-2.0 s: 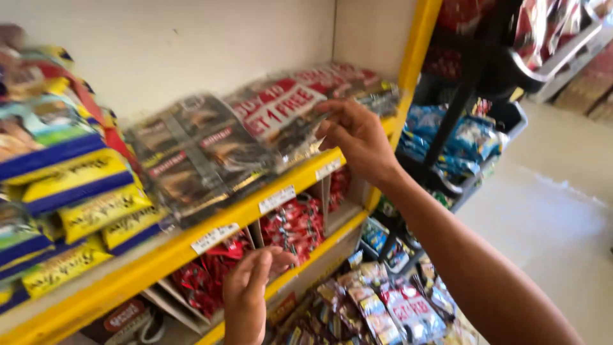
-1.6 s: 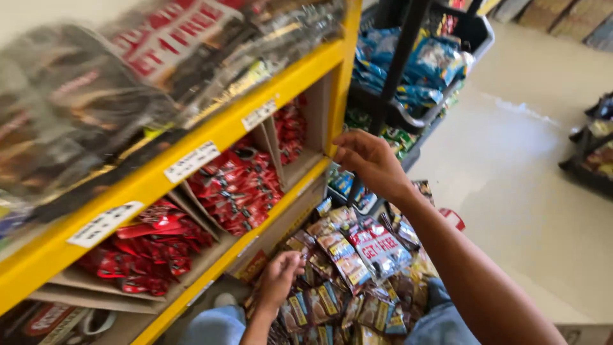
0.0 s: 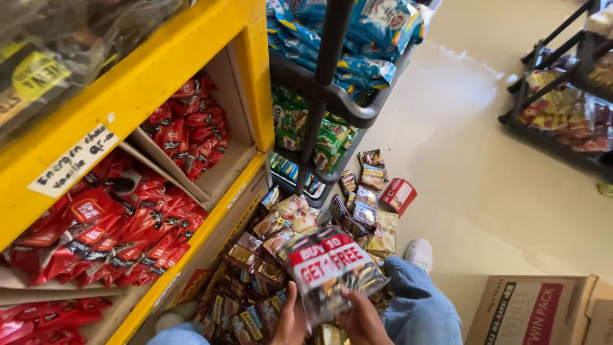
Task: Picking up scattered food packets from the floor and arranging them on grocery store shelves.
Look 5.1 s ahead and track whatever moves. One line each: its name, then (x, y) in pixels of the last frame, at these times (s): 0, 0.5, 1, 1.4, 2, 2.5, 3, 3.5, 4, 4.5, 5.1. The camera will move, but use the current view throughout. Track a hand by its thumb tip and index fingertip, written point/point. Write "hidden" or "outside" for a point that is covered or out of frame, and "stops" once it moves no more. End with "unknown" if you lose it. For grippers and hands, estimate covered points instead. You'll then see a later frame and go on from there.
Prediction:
Kopiko Buy 10 Get 1 Free pack: (330, 271) (315, 311) outside hidden hidden outside stops
brown Energen sachet bundle: (294, 273) (294, 273) (294, 273) (294, 273) (294, 273) (294, 273) (294, 273) (294, 273) (294, 273) (254, 324) outside
left hand: (291, 285)/(309, 281) (287, 313)/(286, 287) outside/(150, 274) unknown

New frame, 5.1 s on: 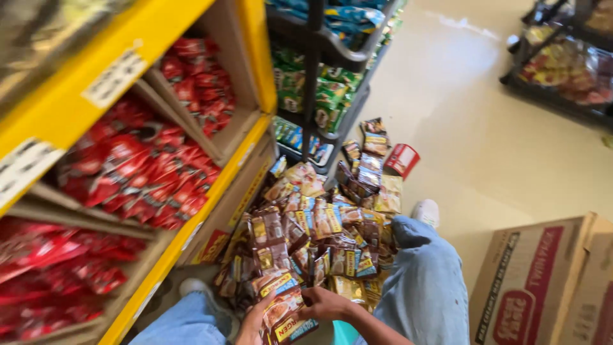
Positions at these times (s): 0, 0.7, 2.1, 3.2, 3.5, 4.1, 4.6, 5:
brown Energen sachet bundle: (283, 307) (300, 333) (289, 287) outside outside outside stops
left hand: (273, 293)/(281, 293) outside/(283, 317) (279, 302)/(286, 291) unknown
right hand: (294, 321)/(294, 309) (305, 294)/(299, 277) (314, 309)/(306, 285) unknown

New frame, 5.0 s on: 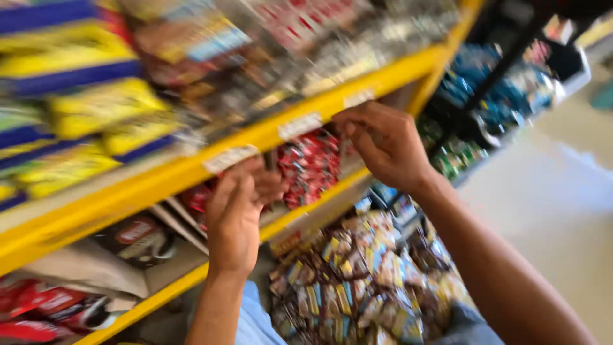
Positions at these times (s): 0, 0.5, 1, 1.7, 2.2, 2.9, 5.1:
brown Energen sachet bundle: hidden (377, 251) (377, 251) (381, 254) (413, 282) (364, 244) (388, 262)
left hand: (245, 182)/(256, 160) (329, 293)/(330, 301) (336, 318)/(331, 320) (344, 301)/(328, 280) (413, 329)/(387, 259) (368, 261)/(371, 256) unknown
right hand: (350, 127)/(339, 122) (390, 268)/(385, 264) (359, 297)/(352, 275) (393, 261)/(394, 273) (435, 259)/(432, 270) (404, 309)/(376, 318) (409, 289)/(393, 272)

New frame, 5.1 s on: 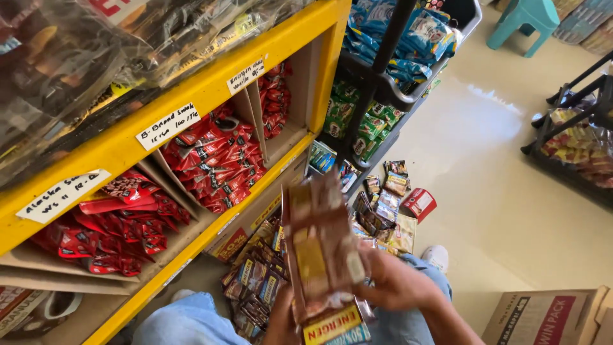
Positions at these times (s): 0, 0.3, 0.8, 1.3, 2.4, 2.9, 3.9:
brown Energen sachet bundle: (324, 259) (323, 275) (325, 266) (317, 275) (46, 37) outside outside
right hand: (349, 285)/(331, 270) (356, 340)/(324, 305) (371, 305)/(359, 279) (348, 267)/(341, 240) (106, 27)/outside outside (267, 49)/(257, 45)

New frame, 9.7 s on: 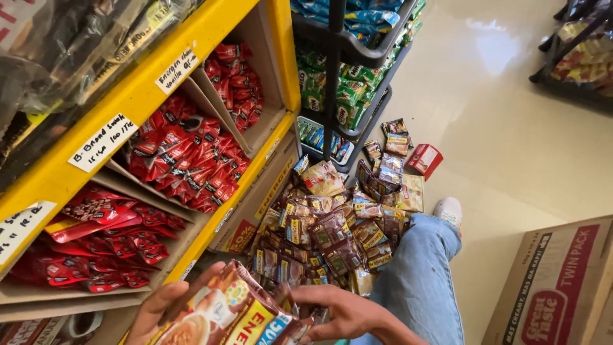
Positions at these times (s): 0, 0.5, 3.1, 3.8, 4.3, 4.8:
brown Energen sachet bundle: (230, 314) (232, 311) (319, 295) (305, 309) (303, 285) (252, 225)
left hand: (162, 319)/(174, 280) (176, 297)/(226, 278) unknown
right hand: (306, 341)/(289, 297) (308, 336)/(295, 261) (346, 251)/(319, 264) (324, 322)/(324, 269) (330, 307)/(342, 244) (289, 237)/(295, 191)

